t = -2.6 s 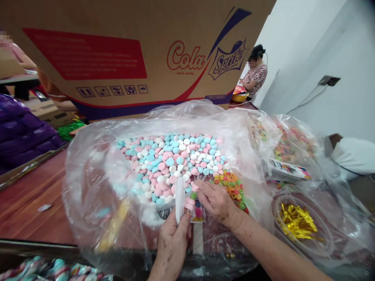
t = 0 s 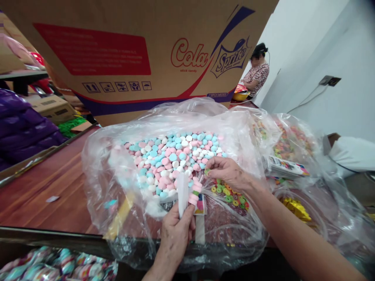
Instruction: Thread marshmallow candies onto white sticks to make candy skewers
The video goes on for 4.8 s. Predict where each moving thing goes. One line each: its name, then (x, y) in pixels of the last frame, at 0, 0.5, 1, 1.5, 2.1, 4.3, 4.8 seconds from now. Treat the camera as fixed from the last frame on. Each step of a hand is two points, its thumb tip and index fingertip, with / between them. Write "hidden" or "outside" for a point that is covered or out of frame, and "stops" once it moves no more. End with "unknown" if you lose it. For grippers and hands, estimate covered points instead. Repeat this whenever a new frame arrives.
pink, green and blue candy skewer: (196, 194) (196, 194) (196, 194) (197, 194) (196, 194) (191, 189) (191, 188)
green gummy ring: (206, 172) (202, 175) (202, 174) (205, 174) (200, 181) (193, 179) (193, 178)
blue marshmallow pair: hidden hidden hidden hidden hidden (208, 171) (201, 163)
right hand: (207, 174)/(206, 171) (204, 179)/(202, 173) (204, 173)/(200, 171) (207, 174)/(204, 173) (203, 180)/(198, 180) (213, 174)/(207, 168) (206, 166)/(199, 162)

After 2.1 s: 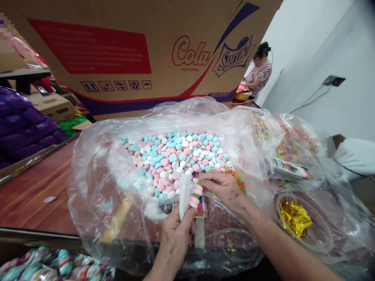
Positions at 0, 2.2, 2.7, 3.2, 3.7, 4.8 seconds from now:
bundle of white sticks: (184, 195) (175, 195) (175, 196) (176, 196) (183, 197) (183, 195)
pink, green and blue candy skewer: (196, 197) (190, 191) (190, 191) (191, 190) (197, 192) (197, 190)
green gummy ring: (200, 183) (193, 181) (193, 180) (193, 180) (201, 184) (200, 184)
blue marshmallow pair: hidden (209, 173) (202, 164) (204, 168) (207, 172) (201, 178)
right hand: (203, 183)/(198, 182) (213, 176)/(207, 170) (206, 167)/(200, 163) (212, 179)/(206, 179) (207, 173)/(205, 168) (206, 179)/(194, 172)

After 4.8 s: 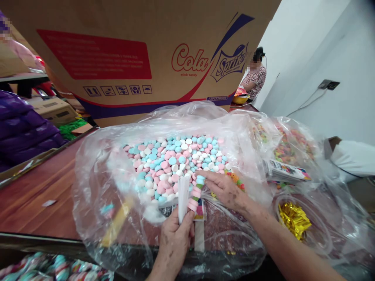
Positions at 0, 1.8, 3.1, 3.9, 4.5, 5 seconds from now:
pink, green and blue candy skewer: (196, 193) (336, 198) (334, 205) stops
blue marshmallow pair: (200, 180) (327, 188) (322, 195) stops
right hand: (205, 181)/(193, 174) (340, 200)/(336, 200) (219, 193)/(211, 193) (210, 188)/(204, 188) (200, 177)/(195, 172) (207, 177)/(203, 175)

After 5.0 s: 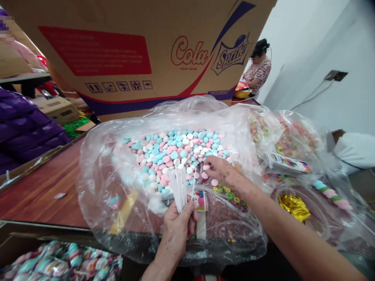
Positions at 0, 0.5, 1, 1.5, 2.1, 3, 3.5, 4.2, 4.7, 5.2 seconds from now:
bundle of white sticks: (179, 190) (179, 189) (179, 188) (188, 190) (188, 188) (182, 188) (183, 188) (189, 190) stops
pink, yellow and white candy skewer: (193, 188) (193, 189) (193, 187) (200, 186) (199, 188) (195, 189) (196, 189) (201, 191) stops
pink marshmallow pair: (206, 168) (203, 177) (205, 172) (208, 165) (203, 170) (194, 192) (195, 192) (199, 194) stops
left hand: (192, 199)/(192, 203) (192, 199)/(192, 203) (193, 199)/(191, 203) (196, 200)/(197, 211) (198, 200)/(197, 206) (195, 200)/(193, 209) (197, 200)/(195, 205) (198, 202)/(197, 208) (200, 203)/(200, 207) (198, 203)/(199, 212)
right hand: (207, 170)/(204, 169) (208, 176)/(204, 180) (206, 177)/(202, 179) (209, 166)/(211, 164) (203, 171)/(202, 170) (208, 182)/(199, 178) (225, 172)/(221, 174) (214, 171)/(210, 171) (214, 174)/(207, 174) (213, 174)/(206, 171)

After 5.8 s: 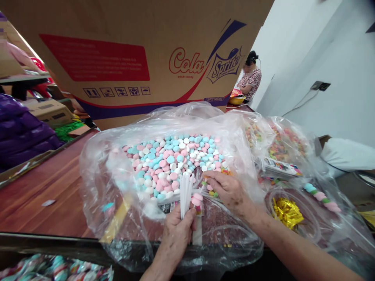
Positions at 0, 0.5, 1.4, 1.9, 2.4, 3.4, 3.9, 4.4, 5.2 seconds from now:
bundle of white sticks: (186, 194) (184, 194) (180, 193) (181, 193) (185, 195) (187, 194) (186, 193) (183, 192) (177, 192)
pink, yellow and white candy skewer: (198, 197) (195, 198) (194, 193) (194, 193) (198, 194) (198, 195) (197, 195) (195, 195) (192, 191)
yellow gummy ring: (204, 183) (201, 185) (196, 189) (196, 189) (200, 190) (200, 191) (199, 191) (196, 191) (192, 191)
white and pink marshmallow pair: hidden hidden (210, 187) (209, 189) (210, 174) (205, 176) (202, 180) (196, 189) (194, 184)
right hand: (209, 179)/(201, 177) (206, 194)/(193, 190) (214, 188)/(211, 189) (211, 191)/(206, 193) (208, 174)/(209, 170) (206, 177)/(203, 173) (205, 180)/(198, 175) (202, 195)/(191, 184) (217, 191)/(210, 192)

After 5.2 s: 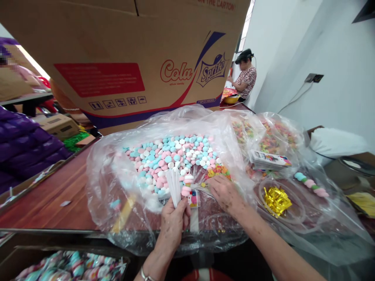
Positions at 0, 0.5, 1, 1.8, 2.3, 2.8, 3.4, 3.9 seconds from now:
bundle of white sticks: (174, 187) (170, 187) (169, 190) (181, 190) (179, 190) (171, 190) (164, 191) (165, 190)
pink, yellow and white candy skewer: (187, 186) (184, 184) (183, 186) (193, 188) (192, 187) (185, 186) (179, 186) (180, 185)
pink marshmallow pair: (186, 191) (183, 189) (182, 191) (191, 193) (190, 193) (184, 192) (178, 192) (179, 191)
yellow gummy ring: (187, 186) (184, 184) (184, 185) (193, 188) (192, 187) (185, 186) (179, 185) (180, 184)
white and pink marshmallow pair: (189, 180) (185, 177) (184, 179) (195, 182) (193, 182) (187, 180) (180, 179) (181, 179)
yellow gummy ring: (203, 185) (210, 173) (206, 172) (198, 169) (194, 176) (187, 174) (180, 173) (181, 172)
right hand: (211, 185)/(205, 187) (213, 175)/(206, 175) (202, 173)/(199, 174) (199, 170)/(197, 168) (197, 177)/(190, 174) (201, 161)/(196, 159) (191, 177)/(187, 176) (198, 173)/(194, 171)

